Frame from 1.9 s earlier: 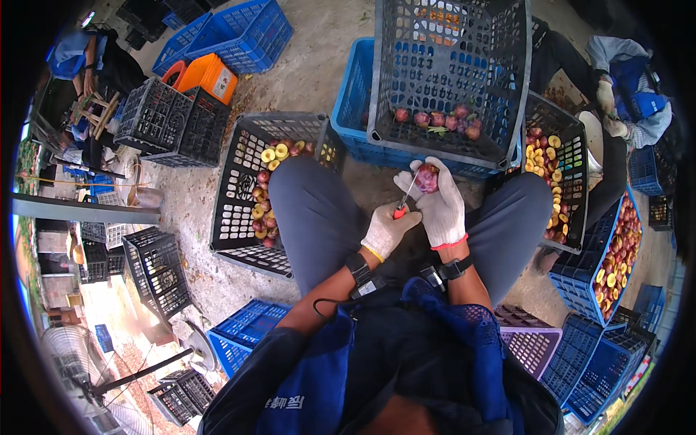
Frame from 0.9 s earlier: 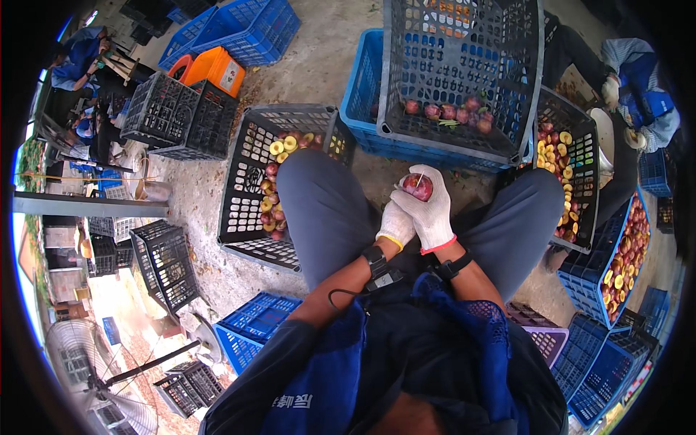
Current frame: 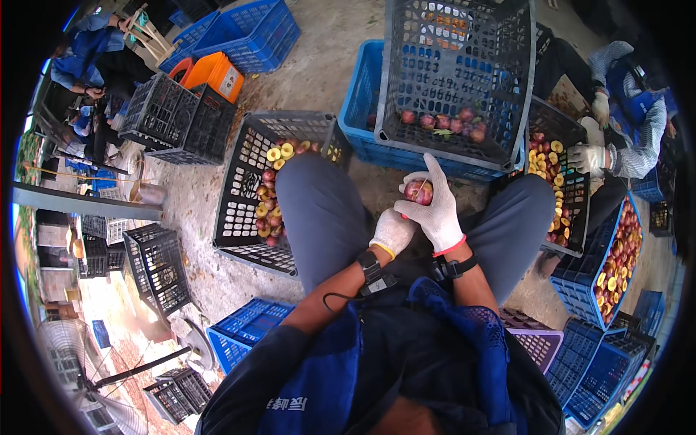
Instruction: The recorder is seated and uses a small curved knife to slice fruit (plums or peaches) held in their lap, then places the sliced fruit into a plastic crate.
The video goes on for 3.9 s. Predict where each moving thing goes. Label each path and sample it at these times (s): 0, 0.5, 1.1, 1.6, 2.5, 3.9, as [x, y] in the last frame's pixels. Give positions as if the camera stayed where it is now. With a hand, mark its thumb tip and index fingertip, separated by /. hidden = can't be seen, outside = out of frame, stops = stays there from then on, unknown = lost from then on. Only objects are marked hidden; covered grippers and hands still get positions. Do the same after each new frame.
red plum: [419, 192] [416, 197] [422, 197] [421, 202] [457, 174] hidden
left hand: [416, 220]/[414, 217] [412, 225]/[417, 220] [416, 223]/[417, 222] [411, 220]/[409, 223] [414, 225]/[406, 231] [415, 188]/[403, 192]
right hand: [403, 208]/[424, 162] [405, 216]/[415, 184] [409, 215]/[417, 183] [414, 224]/[419, 186] [446, 189]/[453, 163] [415, 188]/[408, 191]

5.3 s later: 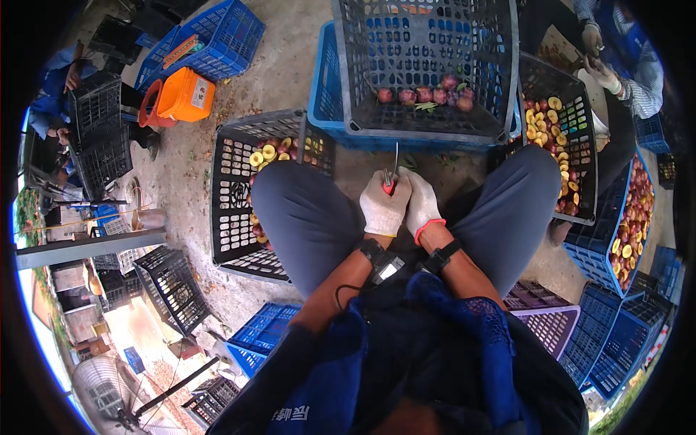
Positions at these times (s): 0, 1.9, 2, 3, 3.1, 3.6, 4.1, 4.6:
small curved knife with red handle: [393, 174] [335, 177] [344, 174] [291, 173] [246, 175] [197, 208] [203, 140] [323, 114]
red plum: hidden [389, 211] [384, 218] [389, 162] [458, 141] [604, 154] hidden hidden
plum half with yellow flesh: hidden [371, 201] [372, 200] [333, 193] [294, 190] [229, 206] hidden hidden
left hand: [404, 182]/[396, 186] [361, 176]/[368, 185] [360, 176]/[365, 185] [316, 177]/[339, 179] [261, 177]/[288, 168] [208, 206]/[219, 212] [232, 140]/[243, 149] [338, 121]/[343, 127]
right hand: [405, 175]/[397, 173] [388, 193]/[380, 188] [378, 201]/[373, 191] [390, 181]/[397, 148] [449, 163]/[471, 125] [596, 155]/[610, 146] [560, 76]/[561, 62] [407, 92]/[413, 84]

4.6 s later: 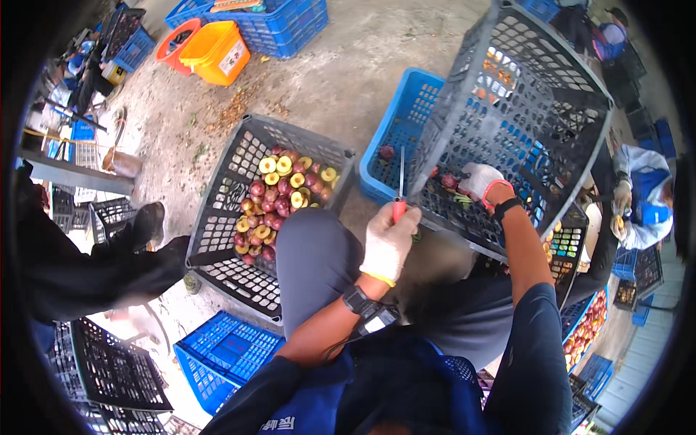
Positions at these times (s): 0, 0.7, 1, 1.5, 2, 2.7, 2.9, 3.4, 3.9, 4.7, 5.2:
small curved knife with red handle: [401, 194] [407, 199] [450, 237] [438, 276] [439, 285] [434, 276] [407, 237] [432, 285] [425, 275] [416, 269] [420, 288]
red plum: [466, 189] [465, 190] [457, 242] [443, 285] [443, 281] [429, 293] [447, 290] [442, 290] [434, 289] [428, 280] [458, 293]
left hand: [416, 211]/[416, 218] [423, 218]/[417, 225] [458, 263]/[450, 232] [446, 301]/[448, 268] [431, 291]/[427, 286] [417, 278]/[409, 275] [418, 260]/[409, 264] [433, 306]/[425, 312] [421, 295]/[427, 292] [423, 298]/[416, 296] [426, 310]/[422, 309]
right hand: [461, 186]/[467, 178] [463, 178]/[459, 179] [479, 234]/[460, 224] [460, 291]/[446, 271] [449, 282]/[444, 268] [441, 286]/[430, 278] [462, 290]/[449, 278] [457, 296]/[450, 275] [415, 306]/[432, 274] [423, 291]/[424, 273] [477, 304]/[461, 281]

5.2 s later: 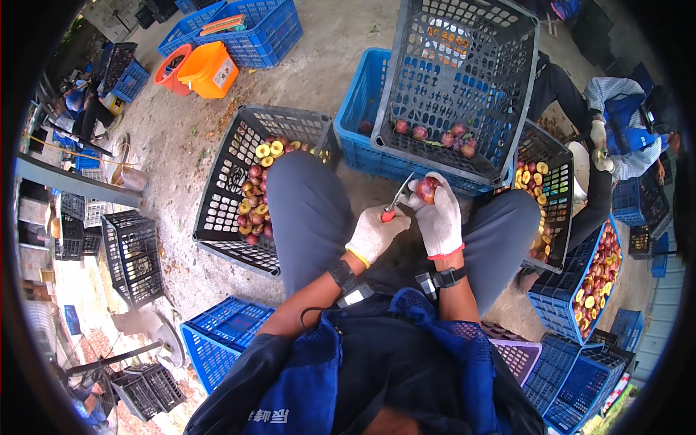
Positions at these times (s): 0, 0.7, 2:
red plum: [428, 190] [422, 197] [411, 202]
right hand: [445, 189]/[427, 176] [413, 203]/[413, 181] [395, 214]/[407, 191]

